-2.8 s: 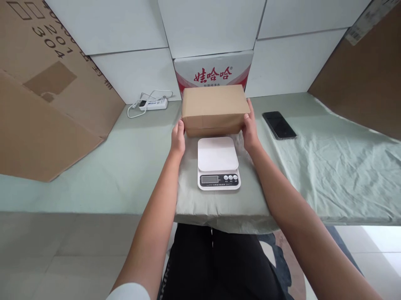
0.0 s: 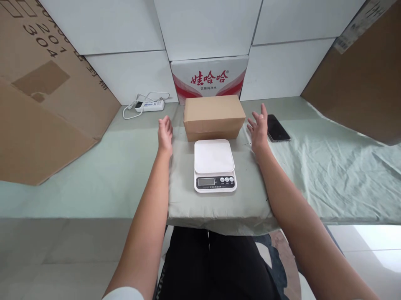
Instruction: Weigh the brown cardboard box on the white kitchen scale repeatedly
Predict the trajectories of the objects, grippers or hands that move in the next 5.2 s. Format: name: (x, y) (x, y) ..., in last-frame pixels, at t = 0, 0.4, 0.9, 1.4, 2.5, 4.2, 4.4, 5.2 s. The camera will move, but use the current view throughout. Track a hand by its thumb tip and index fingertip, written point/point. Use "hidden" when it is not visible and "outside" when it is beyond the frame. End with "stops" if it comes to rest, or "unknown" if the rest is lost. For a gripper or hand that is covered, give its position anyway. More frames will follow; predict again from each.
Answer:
small brown cardboard box: (214, 118) (214, 118) (212, 112) (221, 136) (223, 101) (215, 116) (216, 107) (220, 137)
left hand: (157, 117)/(171, 114) (174, 121)/(187, 120) (172, 124)/(185, 118) (172, 161)/(186, 144) (164, 128)/(184, 116) (181, 121)/(192, 121) (180, 120)/(190, 115) (170, 161)/(185, 144)
right hand: (262, 115)/(263, 104) (241, 120)/(241, 106) (242, 123)/(244, 101) (257, 157)/(259, 131) (269, 117)/(267, 86) unknown

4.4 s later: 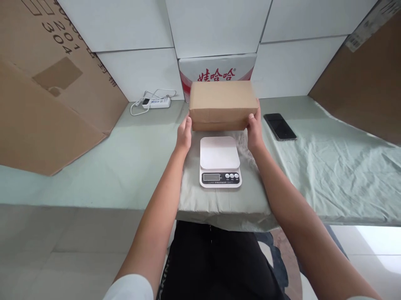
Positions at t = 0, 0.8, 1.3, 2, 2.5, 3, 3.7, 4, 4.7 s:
small brown cardboard box: (223, 105) (227, 134) (226, 134) (221, 115) (221, 115) (221, 115) (222, 129) (223, 137) (224, 136)
left hand: (188, 117)/(197, 112) (178, 155)/(192, 140) (177, 155)/(193, 141) (187, 117)/(197, 120) (169, 116)/(181, 116) (188, 119)/(199, 121) (183, 149)/(190, 137) (181, 159)/(186, 142) (179, 159)/(189, 143)

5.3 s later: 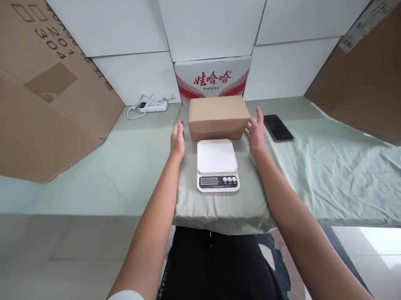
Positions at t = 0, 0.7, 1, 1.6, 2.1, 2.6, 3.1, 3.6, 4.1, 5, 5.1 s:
small brown cardboard box: (218, 118) (219, 117) (219, 116) (221, 135) (222, 133) (223, 113) (219, 116) (219, 116) (219, 116) (226, 134) (225, 135)
left hand: (179, 120)/(184, 121) (184, 123)/(192, 124) (189, 124)/(196, 121) (181, 161)/(188, 144) (186, 159)/(192, 143) (192, 122)/(196, 123) (182, 122)/(184, 119) (182, 129)/(182, 123) unknown
right hand: (251, 118)/(255, 107) (248, 121)/(248, 112) (245, 121)/(245, 106) (256, 156)/(259, 128) (262, 152)/(263, 125) (248, 119)/(251, 105) (247, 120)/(253, 107) (248, 122)/(251, 109) (242, 125)/(244, 109) (257, 158)/(265, 128) (256, 159)/(264, 129)

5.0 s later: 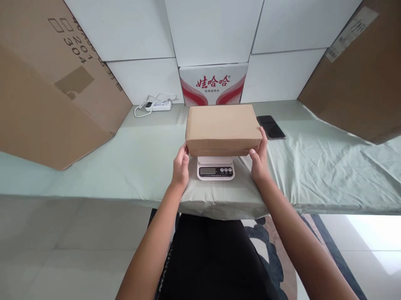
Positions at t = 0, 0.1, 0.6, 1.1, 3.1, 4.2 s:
small brown cardboard box: (222, 130) (221, 131) (221, 133) (220, 132) (216, 118) (219, 115)
left hand: (185, 153)/(192, 140) (185, 153)/(191, 140) (183, 152)/(190, 140) (183, 150)/(189, 140) (179, 122)/(185, 119) (185, 132)/(192, 121)
right hand: (248, 150)/(256, 125) (248, 151)/(255, 126) (247, 150)/(253, 127) (246, 148)/(251, 127) (246, 119)/(247, 102) (245, 130)/(251, 106)

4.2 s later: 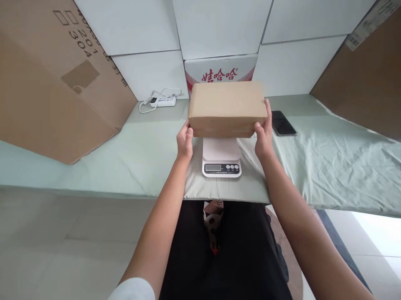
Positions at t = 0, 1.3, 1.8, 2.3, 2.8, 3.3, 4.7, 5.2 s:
small brown cardboard box: (227, 109) (229, 109) (223, 107) (224, 113) (222, 111) (231, 126) stops
left hand: (191, 127)/(198, 116) (187, 124)/(195, 118) (186, 115)/(194, 114) (192, 118)/(200, 116) (190, 117)/(202, 116) (188, 143)/(199, 129) (181, 147)/(190, 131) (185, 147)/(197, 132)

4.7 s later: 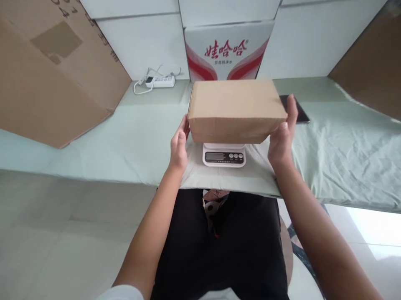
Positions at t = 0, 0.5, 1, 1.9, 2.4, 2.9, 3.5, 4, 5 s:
small brown cardboard box: (235, 112) (235, 112) (236, 67) (228, 92) (228, 92) (228, 88) (235, 107) (232, 112) (236, 96)
left hand: (179, 132)/(190, 115) (184, 132)/(198, 117) (181, 84)/(197, 79) (170, 88)/(179, 88) (159, 88)/(176, 89) (190, 88)/(203, 89) (183, 133)/(197, 118) (181, 135)/(194, 121) (178, 116)/(195, 105)

